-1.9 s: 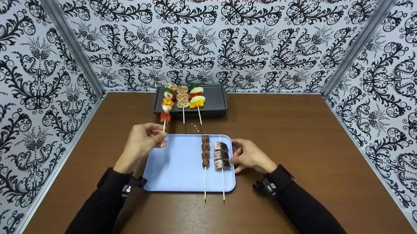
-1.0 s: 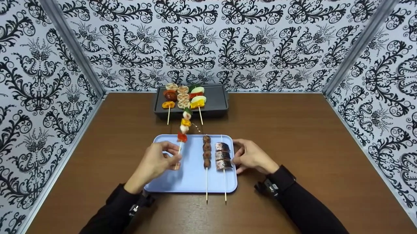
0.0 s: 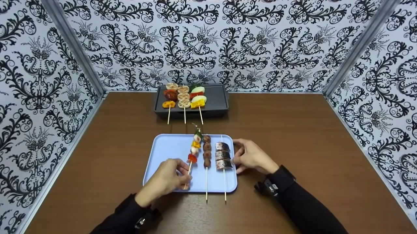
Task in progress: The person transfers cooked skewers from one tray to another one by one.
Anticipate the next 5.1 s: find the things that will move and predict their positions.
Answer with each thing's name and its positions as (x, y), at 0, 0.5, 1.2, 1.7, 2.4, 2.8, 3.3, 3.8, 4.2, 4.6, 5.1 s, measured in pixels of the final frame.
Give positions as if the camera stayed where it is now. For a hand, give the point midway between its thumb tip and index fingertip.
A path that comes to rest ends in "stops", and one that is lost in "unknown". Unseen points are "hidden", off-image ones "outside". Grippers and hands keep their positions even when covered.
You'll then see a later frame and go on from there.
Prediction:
skewer of white balls and peppers: (195, 149) (201, 153) stops
left hand: (192, 178) (198, 182) (202, 184) (198, 178) (188, 145) (180, 131) (169, 112) (166, 106) (169, 106) (168, 108) (171, 115)

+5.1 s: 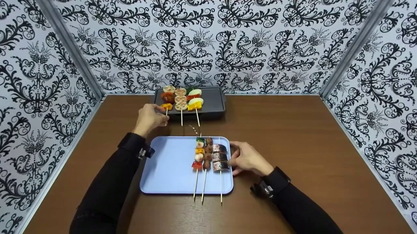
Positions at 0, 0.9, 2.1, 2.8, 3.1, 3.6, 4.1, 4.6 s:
skewer of lotus root, mushroom and peppers: (168, 98) (166, 100) (166, 101) (169, 108) (172, 115) (178, 124) (182, 135) (185, 147)
left hand: (168, 118) (167, 121) (167, 126) (169, 136) (171, 144) (174, 156) (176, 166) (177, 178)

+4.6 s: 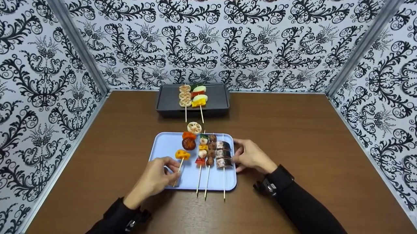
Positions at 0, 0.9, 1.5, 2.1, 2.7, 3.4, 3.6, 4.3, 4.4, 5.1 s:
skewer of lotus root, mushroom and peppers: (189, 143) (188, 151) (190, 154) stops
left hand: (181, 174) (182, 181) (190, 185) (191, 181) (189, 164) (183, 134) (183, 128) (185, 120) (186, 119) (187, 113)

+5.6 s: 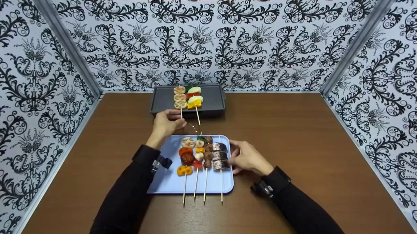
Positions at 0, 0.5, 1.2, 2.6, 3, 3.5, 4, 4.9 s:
skewer of lotus root slices: (180, 98) (180, 99) (178, 96) (176, 99) (175, 104) (171, 113) (170, 123) (170, 149)
left hand: (184, 118) (184, 120) (182, 122) (177, 132) (175, 138) (171, 147) (168, 158) (165, 185)

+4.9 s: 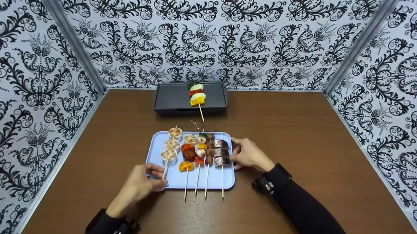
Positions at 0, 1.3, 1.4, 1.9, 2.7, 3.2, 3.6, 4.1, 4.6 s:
skewer of lotus root slices: (172, 144) (175, 153) stops
left hand: (167, 180) (172, 179) (172, 176) (173, 151) (183, 128) (189, 120) (195, 115) (198, 112) (203, 110)

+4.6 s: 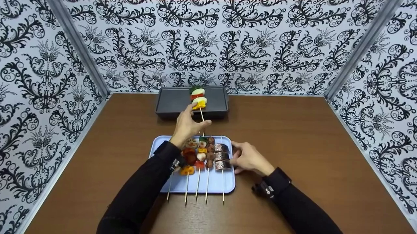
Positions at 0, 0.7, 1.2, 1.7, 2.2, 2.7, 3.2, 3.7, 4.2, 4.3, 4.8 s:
skewer of onion and pepper pieces: (199, 98) (199, 98) (199, 99) (200, 99) (201, 99) (200, 97) (198, 97) (198, 98) (194, 102) (192, 102) (185, 106)
left hand: (204, 114) (205, 117) (204, 120) (203, 122) (203, 122) (202, 122) (199, 123) (198, 126) (192, 132) (190, 132) (183, 138)

